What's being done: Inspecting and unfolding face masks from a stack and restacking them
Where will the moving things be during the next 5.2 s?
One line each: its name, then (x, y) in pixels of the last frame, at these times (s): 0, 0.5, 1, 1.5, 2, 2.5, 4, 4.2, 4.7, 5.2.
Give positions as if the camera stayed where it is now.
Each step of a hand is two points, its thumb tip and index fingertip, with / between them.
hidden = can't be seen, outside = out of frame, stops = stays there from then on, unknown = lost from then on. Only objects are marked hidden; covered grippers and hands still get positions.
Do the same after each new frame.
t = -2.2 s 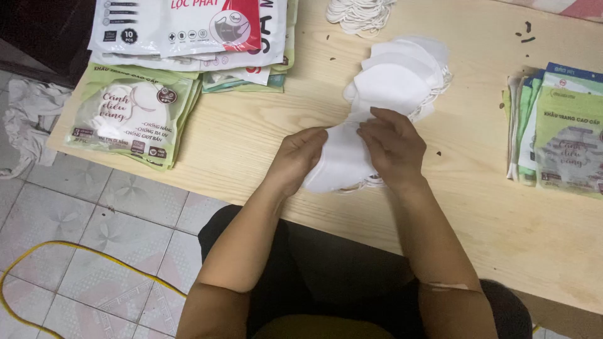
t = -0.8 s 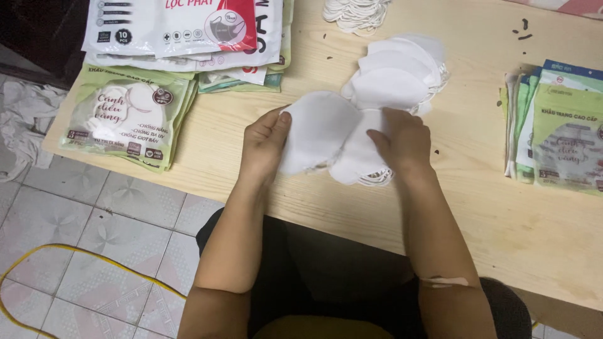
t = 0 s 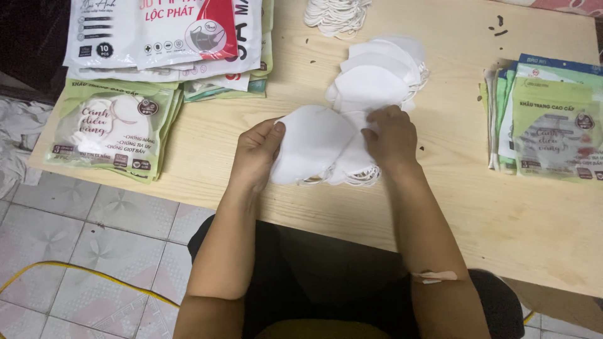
stack of white face masks: (309, 143) (299, 135) (315, 147) (325, 163) (299, 133) (298, 134) (323, 166) (324, 170) (312, 160) (328, 165)
white face mask: (356, 146) (350, 148) (354, 170) (329, 163) hidden hidden hidden hidden hidden hidden
white face mask: hidden hidden hidden hidden (346, 148) (354, 146) (328, 163) (330, 168) (354, 165) (332, 163)
left hand: (283, 123)/(291, 118) (272, 120)/(280, 115) (300, 133)/(309, 124) (312, 137)/(318, 125) (279, 123)/(285, 113) (273, 122)/(278, 112) (307, 139)/(317, 137) (305, 142)/(315, 141) (304, 135)/(314, 135) (310, 141)/(321, 137)
right hand: (367, 130)/(369, 121) (367, 132)/(367, 125) (365, 138)/(368, 119) (342, 140)/(347, 128) (360, 135)/(364, 116) (371, 130)/(376, 114) (336, 137)/(342, 121) (342, 135)/(343, 126) (373, 129)/(380, 118) (340, 134)/(347, 125)

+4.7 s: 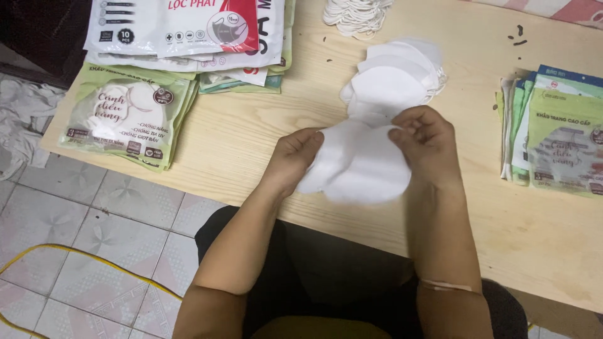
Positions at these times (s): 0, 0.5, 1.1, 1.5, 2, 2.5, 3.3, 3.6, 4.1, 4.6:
stack of white face masks: (328, 158) (343, 165) (310, 133) (323, 143) (340, 166) (343, 170) (325, 146) (340, 158) (328, 144) (320, 142)
white face mask: (369, 166) (346, 163) hidden hidden hidden hidden hidden hidden hidden hidden
white face mask: hidden hidden (365, 146) (375, 147) (352, 169) (345, 170) hidden hidden hidden hidden
white face mask: hidden hidden hidden hidden hidden hidden (372, 149) (381, 140) (378, 166) (322, 142)
left hand: (321, 133)/(331, 134) (326, 140)/(338, 136) (275, 113)/(278, 102) (301, 123)/(305, 114) (330, 141)/(334, 128) (340, 148)/(342, 131) (294, 129)/(303, 121) (323, 145)/(328, 131) (314, 139)/(321, 131) (306, 131)/(310, 128)
right hand: (391, 131)/(399, 120) (356, 134)/(365, 125) (377, 142)/(385, 117) (388, 133)/(397, 121) (364, 150)/(367, 139) (352, 150)/(357, 144) (377, 141)/(383, 126) (379, 139)/(382, 124) (389, 140)/(396, 128) (376, 128)/(381, 123)

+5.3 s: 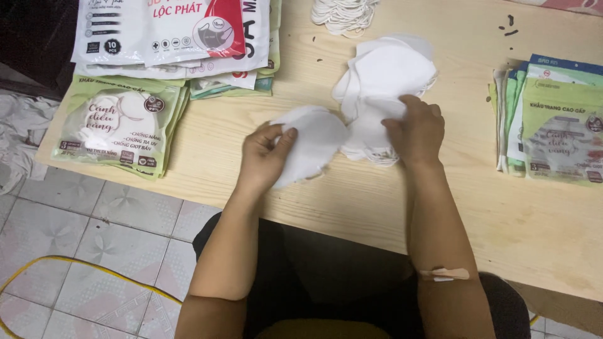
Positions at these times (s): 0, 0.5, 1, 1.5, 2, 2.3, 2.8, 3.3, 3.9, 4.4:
stack of white face masks: (309, 143) (326, 162) (327, 164) (333, 164) (337, 156) (339, 157) (338, 160) (337, 156) (337, 157) (333, 159)
white face mask: (375, 124) (380, 119) (349, 159) (335, 162) hidden hidden hidden hidden hidden hidden
white face mask: hidden hidden hidden hidden (379, 123) (404, 109) (347, 158) hidden hidden hidden
white face mask: hidden hidden hidden hidden hidden hidden hidden (375, 118) (379, 124) (405, 117)
left hand: (293, 130)/(297, 130) (316, 140)/(320, 142) (319, 138)/(326, 142) (323, 139)/(327, 141) (314, 134)/(317, 129) (317, 134)/(321, 129) (323, 134)/(330, 132) (321, 134)/(327, 131) stops
right hand: (388, 123)/(402, 100) (415, 99)/(412, 94) (365, 128)/(363, 123) (352, 129)/(351, 125) (398, 110)/(404, 102) (451, 100)/(458, 99) (363, 131)/(363, 124) (385, 113)/(384, 110) (399, 110)/(401, 109) (453, 93)/(454, 97)

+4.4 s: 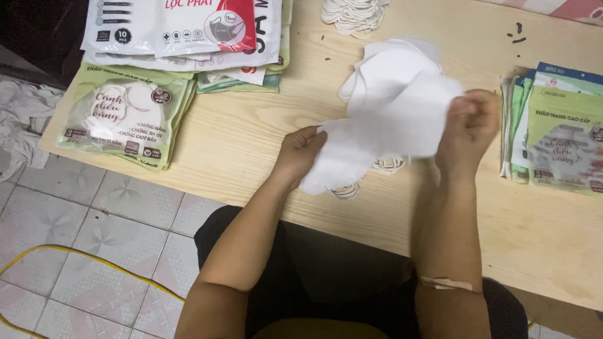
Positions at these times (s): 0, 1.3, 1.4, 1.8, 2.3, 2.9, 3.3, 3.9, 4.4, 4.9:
white face mask: hidden (382, 128) (382, 128) (384, 128) (397, 120) (350, 159) (345, 160) hidden hidden hidden
white face mask: hidden hidden hidden hidden hidden hidden hidden (380, 131) (410, 119) (340, 160)
left hand: (325, 133)/(333, 132) (324, 134)/(330, 131) (326, 134)/(330, 131) (325, 134)/(330, 132) (321, 133)/(327, 130) (326, 134)/(329, 133) (323, 131)/(331, 133) (318, 135)/(319, 119) (314, 143)/(326, 133) (333, 138)/(333, 137)
right hand: (463, 97)/(465, 101) (407, 123)/(412, 114) (405, 120)/(409, 115) (402, 123)/(408, 111) (429, 102)/(440, 104) (361, 137)/(365, 128) (357, 135)/(364, 130) (394, 129)/(404, 114) (430, 109)/(441, 104) (350, 143)/(355, 132)

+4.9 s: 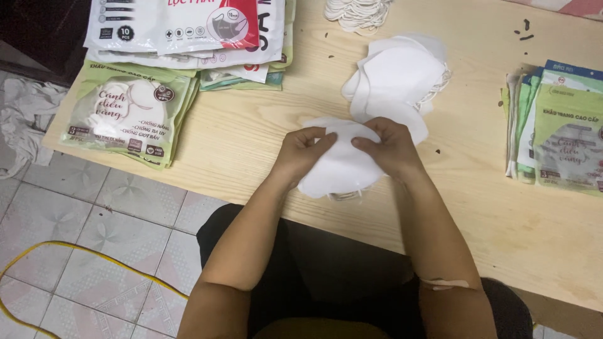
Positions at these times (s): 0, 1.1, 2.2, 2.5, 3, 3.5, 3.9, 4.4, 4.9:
white face mask: (396, 115) (412, 119) (340, 154) hidden hidden hidden hidden hidden hidden
white face mask: hidden hidden (384, 132) (386, 132) (403, 143) (348, 159) hidden hidden hidden
white face mask: hidden hidden hidden hidden hidden hidden hidden (389, 136) (398, 158)
left hand: (336, 136)/(336, 135) (319, 131)/(322, 126) (317, 128)/(324, 130) (320, 128)/(326, 134) (324, 134)/(331, 127) (329, 131)/(333, 132) (332, 132)/(333, 131) (324, 133)/(329, 131) (323, 133)/(328, 132)
right hand: (353, 140)/(359, 130) (444, 101)/(457, 101) (396, 124)/(408, 111) (398, 126)/(406, 119) (424, 112)/(435, 103) (361, 135)/(365, 128) (385, 116)/(392, 111) (402, 118)/(407, 112) (428, 126)/(446, 110)

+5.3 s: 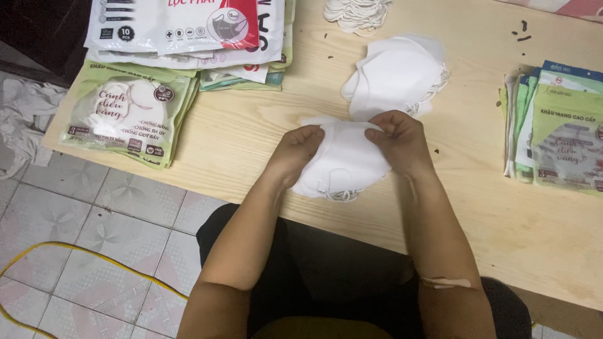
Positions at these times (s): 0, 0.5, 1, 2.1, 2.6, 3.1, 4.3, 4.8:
white face mask: (349, 158) (362, 150) (342, 163) hidden hidden hidden hidden hidden
white face mask: hidden hidden (397, 116) (391, 140) (343, 161) hidden hidden hidden
white face mask: hidden hidden hidden hidden (390, 74) (379, 85) (349, 163) (385, 153)
left hand: (323, 133)/(332, 132) (325, 131)/(332, 131) (327, 136)/(333, 135) (329, 136)/(332, 135) (329, 138)/(331, 139) (324, 140)/(319, 137) (324, 128)/(334, 128) (324, 133)/(332, 133)
right hand: (370, 135)/(374, 124) (383, 124)/(387, 115) (359, 137)/(360, 129) (425, 108)/(435, 99) (382, 99)/(384, 100) (394, 87)/(404, 61) (363, 135)/(361, 126) (412, 121)/(409, 119)

